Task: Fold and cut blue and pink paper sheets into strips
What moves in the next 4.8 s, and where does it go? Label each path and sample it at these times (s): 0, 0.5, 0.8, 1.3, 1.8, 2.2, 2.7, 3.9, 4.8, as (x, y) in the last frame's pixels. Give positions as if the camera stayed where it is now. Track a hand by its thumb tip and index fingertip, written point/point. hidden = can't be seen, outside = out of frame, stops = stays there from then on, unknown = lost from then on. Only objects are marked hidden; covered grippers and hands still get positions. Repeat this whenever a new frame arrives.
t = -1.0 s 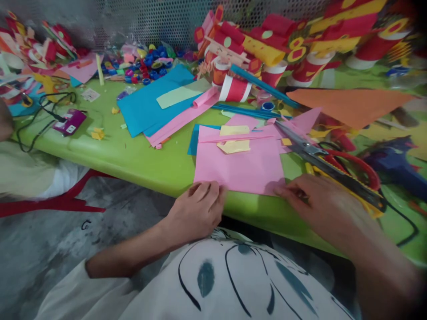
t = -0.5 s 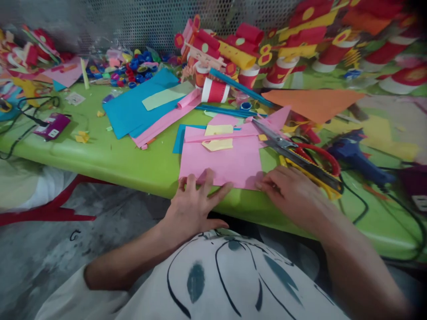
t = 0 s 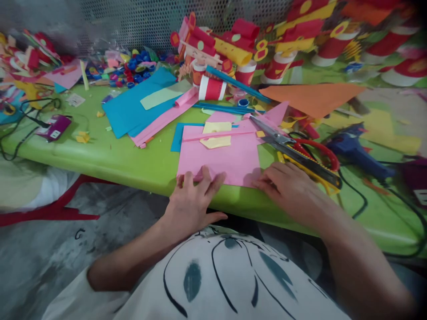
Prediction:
left hand: (223, 215)/(224, 173) (211, 213)/(229, 179) (211, 209)/(225, 180) (208, 202)/(214, 175) (179, 199)/(160, 169) (194, 182)/(199, 172) (211, 191)/(222, 181) (174, 179)/(183, 175) (179, 167)/(178, 172)
right hand: (256, 180)/(263, 186) (294, 184)/(289, 172) (234, 191)/(224, 177) (224, 201)/(221, 180) (223, 202)/(223, 178) (225, 200)/(221, 179) (224, 199)/(222, 180) (262, 187)/(250, 185) (253, 173)/(258, 175)

